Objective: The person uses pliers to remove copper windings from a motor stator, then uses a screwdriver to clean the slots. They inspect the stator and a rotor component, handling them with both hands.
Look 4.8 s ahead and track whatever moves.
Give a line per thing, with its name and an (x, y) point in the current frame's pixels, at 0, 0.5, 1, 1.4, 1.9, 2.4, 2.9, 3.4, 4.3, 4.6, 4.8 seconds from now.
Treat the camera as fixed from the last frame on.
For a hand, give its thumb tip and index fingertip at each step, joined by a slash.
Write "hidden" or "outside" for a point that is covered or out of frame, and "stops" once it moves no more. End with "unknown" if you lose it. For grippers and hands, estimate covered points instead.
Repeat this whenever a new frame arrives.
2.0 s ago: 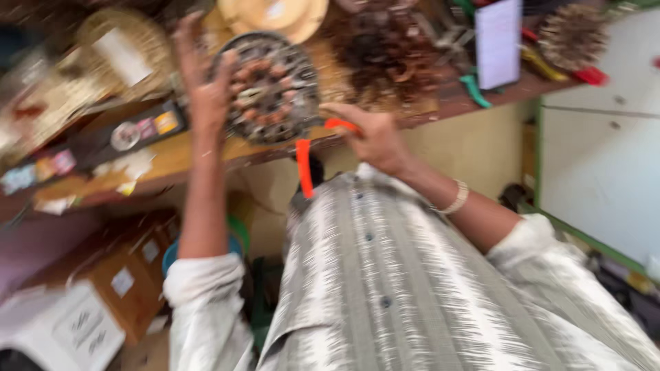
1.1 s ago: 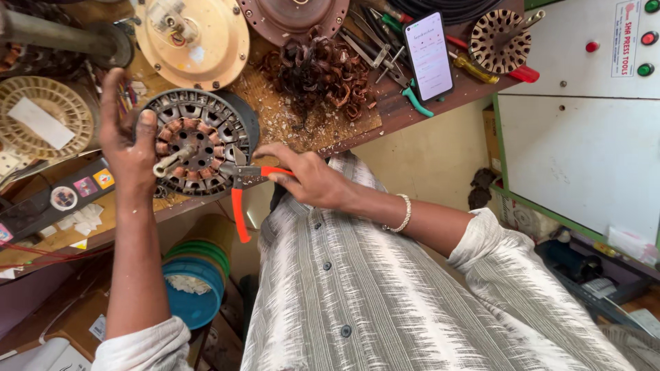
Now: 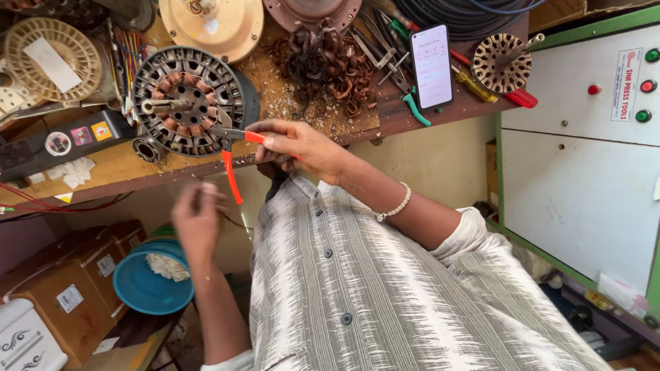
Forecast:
orange-handled cutting pliers: (231, 140) (220, 146) (165, 178) (210, 132) (245, 106) (223, 117) (180, 131) (187, 158) (189, 150) (185, 127) (197, 123)
motor stator with copper windings: (188, 102) (188, 102) (188, 102) (188, 102) (188, 102) (188, 102) (188, 102) (193, 106) (206, 102) (203, 99) (209, 96)
left hand: (210, 185)/(212, 187) (266, 195)/(276, 190) (268, 205)/(262, 219) (188, 216)/(189, 202) (242, 178)/(256, 161) (275, 161)/(287, 187) (217, 165)/(211, 157) (202, 81)/(187, 74) (227, 88)/(216, 53) (221, 86)/(209, 43) (228, 80)/(220, 36)
right hand: (267, 143)/(250, 133) (257, 134)/(249, 132) (250, 162)/(242, 177) (252, 155)/(257, 156) (247, 145)/(241, 135) (285, 128)/(276, 110) (311, 117)/(300, 84) (285, 133)/(271, 121) (282, 137)/(275, 106) (289, 137)/(280, 107) (283, 134)/(280, 119)

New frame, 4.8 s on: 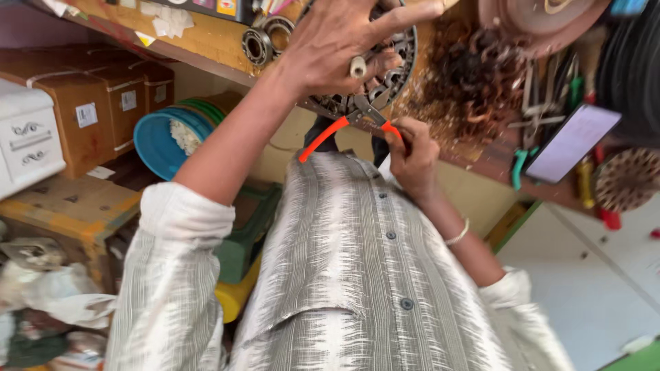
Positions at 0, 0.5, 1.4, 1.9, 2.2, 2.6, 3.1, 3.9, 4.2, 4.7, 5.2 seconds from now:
orange-handled cutting pliers: (361, 118) (354, 134) (352, 130) (336, 147) (369, 137) (417, 128) (415, 93) stops
smartphone: (573, 143) (573, 143) (573, 143) (573, 143) (573, 143) (573, 143) (573, 143) (571, 152) (572, 149) (507, 242) hidden
left hand: (389, 57)/(420, 15) (394, 60)/outside (357, 159)/(352, 161) (327, 159)/(332, 139) (275, 157)/(283, 138) (290, 176)/(297, 157) (310, 179)/(315, 159) (323, 179)/(332, 157) (319, 183)/(328, 162) (356, 189)/(362, 176) (380, 180)/(379, 169)
right hand: (389, 129)/(398, 116) (394, 126)/(385, 109) (388, 137)/(389, 107) (368, 140)/(355, 140) (372, 146)/(376, 148) (405, 126)/(435, 104) (534, 200)/(545, 183) (527, 145)/(602, 160) (533, 141)/(603, 152) (490, 221)/(518, 236) (515, 155)/(522, 152)

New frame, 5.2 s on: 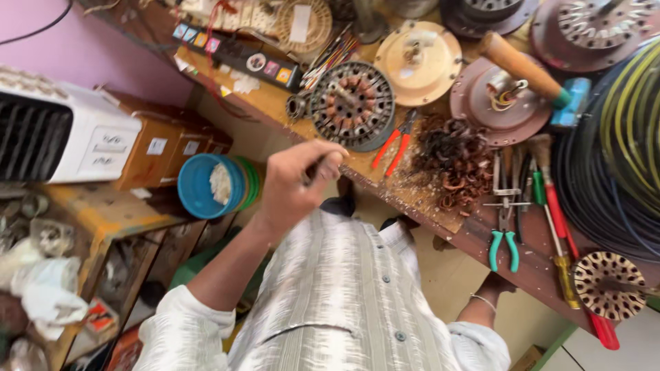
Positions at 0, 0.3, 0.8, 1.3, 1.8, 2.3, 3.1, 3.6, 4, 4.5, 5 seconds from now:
orange-handled cutting pliers: (399, 137) (399, 137) (377, 140) (358, 151) (390, 138) (396, 138) (366, 147) (345, 140) (342, 132) (352, 131) (335, 121)
left hand: (339, 155)/(342, 152) (315, 124)/(319, 128) (318, 108)/(312, 88) (299, 102)/(305, 101) (329, 164)/(335, 158) (379, 169)/(397, 160) (340, 141)/(341, 116) (377, 102)/(373, 80) (359, 107)/(369, 88) (353, 111)/(369, 91) (356, 115)/(372, 95)
right hand: (505, 252)/(513, 254) (457, 264)/(453, 251) (390, 156)/(399, 149) (402, 139)/(417, 114) (406, 139)/(440, 115) (431, 163)/(442, 144) (402, 180)/(404, 163) (384, 170)/(382, 155) (380, 174)/(380, 158) (381, 176)/(384, 168) (370, 165)/(367, 149)

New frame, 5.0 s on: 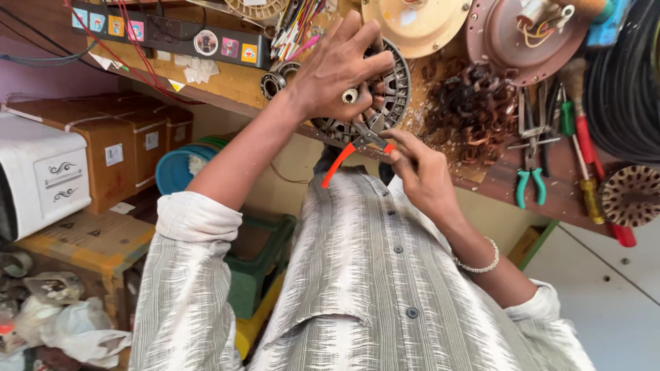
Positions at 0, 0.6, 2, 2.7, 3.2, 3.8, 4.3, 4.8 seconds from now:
orange-handled cutting pliers: (366, 141) (352, 157) (389, 206) (369, 149) (378, 209) (386, 184) (363, 162) (373, 139)
motor stator with copper windings: (357, 93) (354, 87) (354, 87) (354, 87) (354, 87) (354, 87) (357, 77) (360, 84)
left hand: (362, 92)/(380, 66) (312, 152)/(305, 148) (321, 164)/(323, 153) (327, 160)/(329, 152) (402, 176)/(419, 185) (373, 164)/(371, 161) (340, 21)/(356, 25) (348, 40)/(361, 34)
right hand: (393, 151)/(385, 131) (396, 179)/(404, 121) (432, 149)/(443, 136) (424, 130)/(431, 105) (445, 171)/(451, 136) (437, 163)/(433, 146) (411, 141)/(402, 124) (414, 140)/(424, 125)

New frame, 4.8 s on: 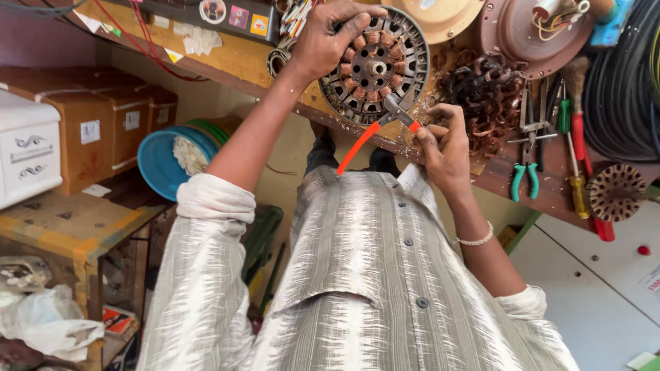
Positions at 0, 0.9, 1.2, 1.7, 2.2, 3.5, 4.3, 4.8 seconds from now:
orange-handled cutting pliers: (393, 118) (389, 116) (391, 119) (395, 121) (409, 122) (391, 121) stops
left hand: (367, 19)/(380, 14) outside (330, 132)/(327, 131) (394, 181)/(384, 175) (347, 205)/(345, 193) (330, 208)/(325, 194) (268, 174)/(264, 170) (215, 293)/(210, 296)
right hand: (421, 128)/(431, 114) (420, 125)/(406, 111) (424, 149)/(412, 117) (408, 142)/(392, 128) (404, 140)/(403, 150) (510, 33)/(509, 29) unknown

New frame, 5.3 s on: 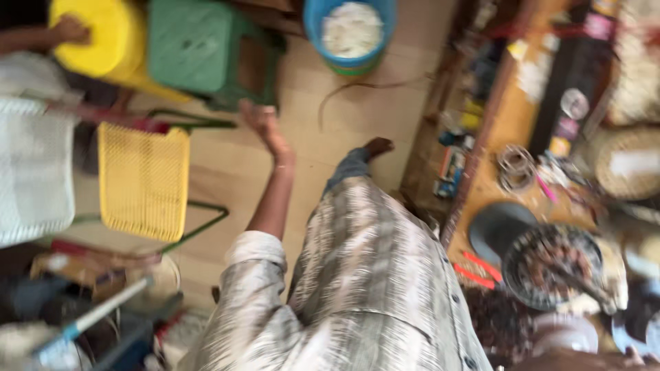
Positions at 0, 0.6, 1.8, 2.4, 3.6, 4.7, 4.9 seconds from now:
orange-handled cutting pliers: (483, 271) (483, 271) (483, 271) hidden (476, 275) outside outside
motor stator with copper windings: (553, 267) (553, 267) (548, 286) (549, 315) (532, 261) stops
left hand: (261, 97)/(231, 88) (401, 100)/(383, 47) (572, 314)/(587, 311) (605, 213)/(622, 206) (573, 206)/(536, 217) (555, 245)/(512, 252) (547, 246)/(509, 252)

